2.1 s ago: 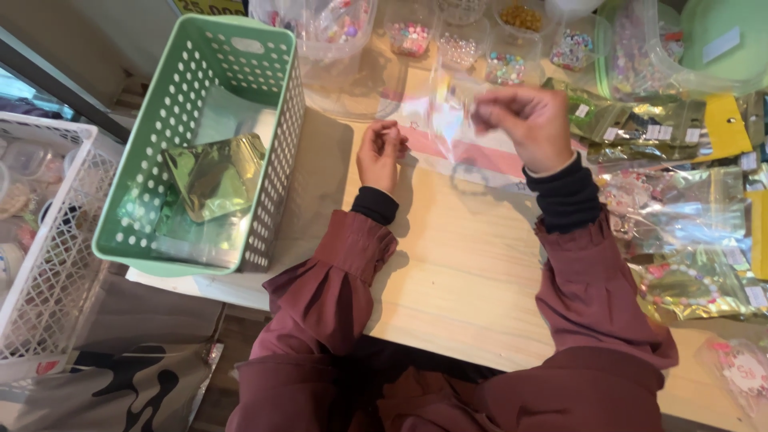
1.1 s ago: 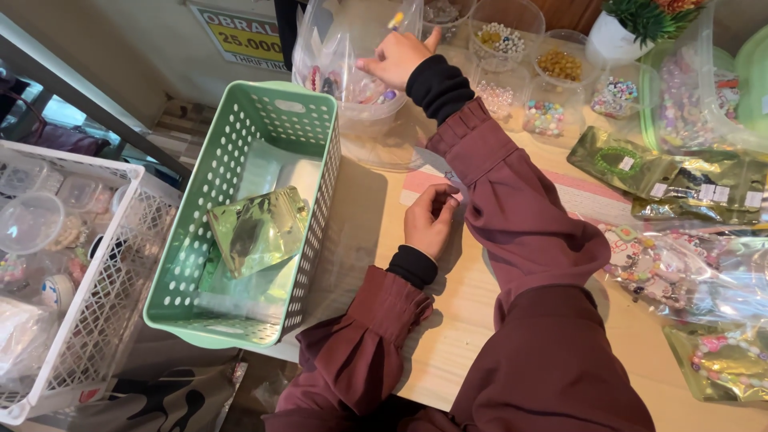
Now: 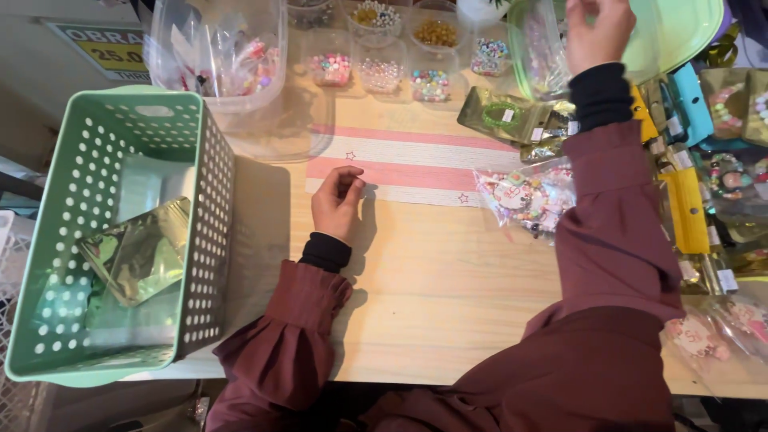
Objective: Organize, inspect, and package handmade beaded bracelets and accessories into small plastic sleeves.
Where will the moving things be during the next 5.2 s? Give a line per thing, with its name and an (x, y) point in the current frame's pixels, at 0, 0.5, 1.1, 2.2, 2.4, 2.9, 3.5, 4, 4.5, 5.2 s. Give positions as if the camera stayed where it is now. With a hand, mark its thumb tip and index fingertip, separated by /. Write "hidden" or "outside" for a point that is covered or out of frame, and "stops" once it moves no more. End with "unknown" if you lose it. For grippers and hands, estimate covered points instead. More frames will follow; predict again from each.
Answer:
green beaded bracelet: hidden hidden (459, 148) (371, 209) (373, 206) stops
gold foil pouch: (138, 251) (138, 251) (138, 251) hidden hidden hidden hidden hidden (128, 209) (124, 217)
left hand: (359, 182)/(360, 174) (359, 184)/(359, 176) (358, 179)/(359, 170) (94, 158)/(22, 118) (59, 132)/(35, 103) (71, 148)/(43, 104) (120, 161)/(119, 161) (112, 151)/(111, 154) (65, 157)/(69, 159) (49, 146)/(54, 140)
right hand: (568, 5)/outside (571, 46)/(587, 77) (458, 130)/(451, 120) (362, 193)/(364, 189) (363, 192)/(364, 187) stops

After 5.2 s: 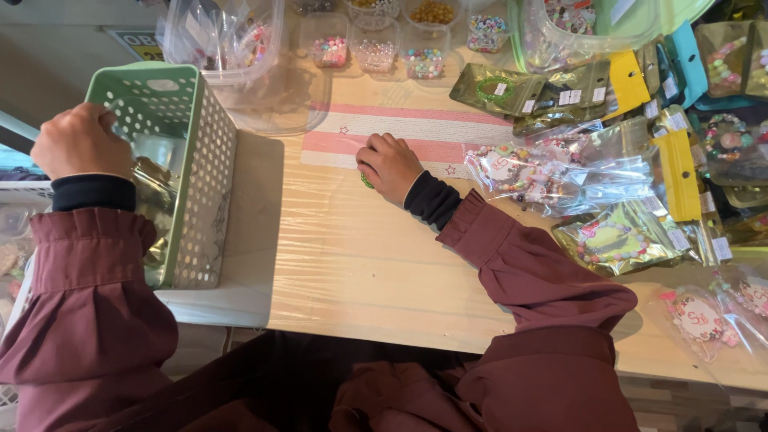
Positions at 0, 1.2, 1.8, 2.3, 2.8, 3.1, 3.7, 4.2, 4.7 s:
green beaded bracelet: (367, 180) (376, 178) (376, 178) (376, 178) (367, 205) (370, 215) hidden hidden hidden
small clear plastic sleeve: hidden (160, 171) (365, 132) (359, 152) (359, 158) (361, 153) (368, 163) (393, 187) (403, 204)
gold foil pouch: (152, 192) (146, 245) (157, 250) stops
left hand: (94, 131)/(98, 126) (162, 219)/(156, 192) (258, 200)/(249, 179) (343, 161)/(330, 144) (336, 157)/(317, 148) (340, 156)/(315, 137) (361, 171)/(344, 150) (351, 166)/(349, 160) (395, 220)/(405, 188)
right hand: (361, 169)/(362, 163) (193, 175)/(190, 163) (368, 113)/(369, 110) (383, 159)/(388, 150) (373, 206)/(363, 199) (377, 214)/(367, 215) (383, 172)/(378, 158) (417, 157)/(401, 158) (402, 198)/(389, 203)

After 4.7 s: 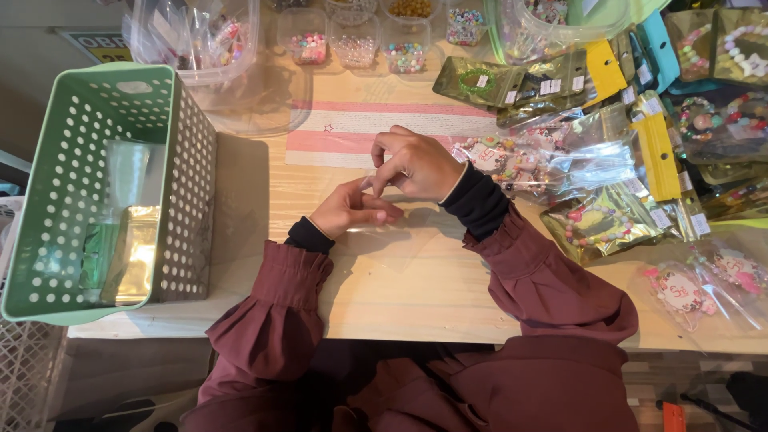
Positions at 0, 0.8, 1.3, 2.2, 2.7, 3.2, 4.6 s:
green beaded bracelet: hidden (402, 147) (391, 156) (395, 154) (388, 159) (379, 179) (377, 194)
small clear plastic sleeve: (390, 194) (393, 186) (390, 188) (386, 183) (385, 181) (386, 188) (386, 178)
left hand: (382, 212)/(390, 179) (375, 192)/(368, 169) (375, 191)/(370, 168) (373, 189)/(364, 166) (374, 190)/(366, 166) (380, 194)/(373, 170) (367, 180)/(369, 170)
right hand: (389, 188)/(376, 194) (392, 138)/(389, 120) (380, 154)/(374, 139) (389, 138)/(390, 126) (379, 147)/(378, 137) (369, 168)/(367, 155) (382, 144)/(382, 134)

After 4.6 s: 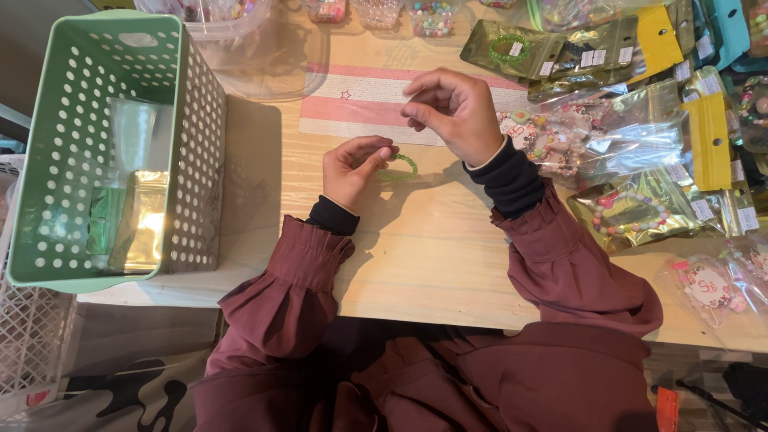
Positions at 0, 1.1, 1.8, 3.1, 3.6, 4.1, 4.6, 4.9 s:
green beaded bracelet: (397, 167) (381, 144) (391, 153) outside outside outside outside hidden
small clear plastic sleeve: (406, 150) (385, 123) (390, 122) outside outside outside outside hidden
left hand: (385, 151)/(388, 140) (362, 137)/(367, 137) (384, 153)/(373, 135) outside outside outside outside outside
right hand: (406, 112)/(406, 100) (393, 155)/(391, 144) (390, 137)/(392, 134) (361, 150)/(361, 140) (357, 146)/(356, 139) stops

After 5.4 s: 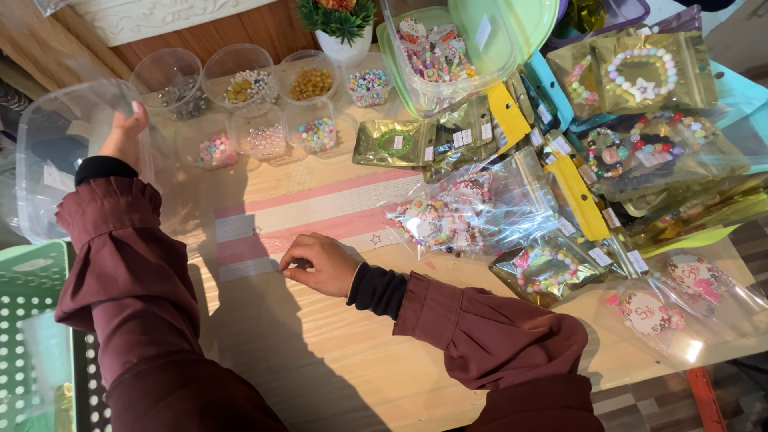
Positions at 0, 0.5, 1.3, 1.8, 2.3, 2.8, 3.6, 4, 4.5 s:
multicolored bead bracelet with round card: hidden hidden hidden hidden hidden hidden (464, 46) (453, 56) (313, 218)
left hand: (136, 101)/(129, 107) (122, 114)/(120, 118) (297, 213)/(295, 201) (313, 223)/(309, 211) (312, 228)/(312, 218) (313, 227)/(314, 216) (313, 227)/(314, 218) (316, 227)/(317, 218) (304, 219)/(290, 202)
right hand: (285, 275)/(285, 270) (285, 277)/(283, 272) (314, 246)/(308, 239) (425, 43)/(427, 46) (465, 81)/(458, 81) (446, 82)/(442, 73) (479, 12)/(477, 9) (466, 23)/(468, 27) (335, 213)/(331, 201)

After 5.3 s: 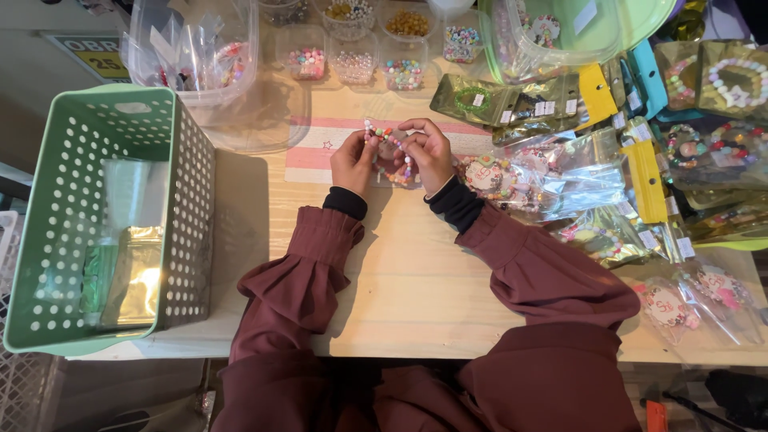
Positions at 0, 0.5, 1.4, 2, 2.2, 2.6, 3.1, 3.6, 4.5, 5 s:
multicolored bead bracelet with round card: (391, 154) (389, 159) (390, 160) (386, 170) (389, 172) (388, 166) (388, 163) (392, 159) (404, 156) (405, 161)
clear plastic sleeve: hidden hidden hidden hidden hidden hidden hidden (140, 114) (357, 165) (394, 199)
left hand: (375, 139)/(378, 135) (382, 141)/(383, 136) (385, 153)/(377, 134) (123, 142)/(106, 128) (120, 176)/(82, 146) (59, 170)/(35, 120) (32, 164)/(14, 120) (114, 132)/(110, 126) (325, 146)/(348, 147) (354, 166)/(388, 165)
right hand: (405, 144)/(402, 129) (388, 150)/(392, 128) (390, 152)/(391, 119) (388, 155)/(387, 133) (389, 153)/(387, 134) (388, 150)/(387, 133) (389, 149)/(389, 132) (393, 144)/(393, 128) (405, 137)/(405, 131) (409, 172)/(416, 172)

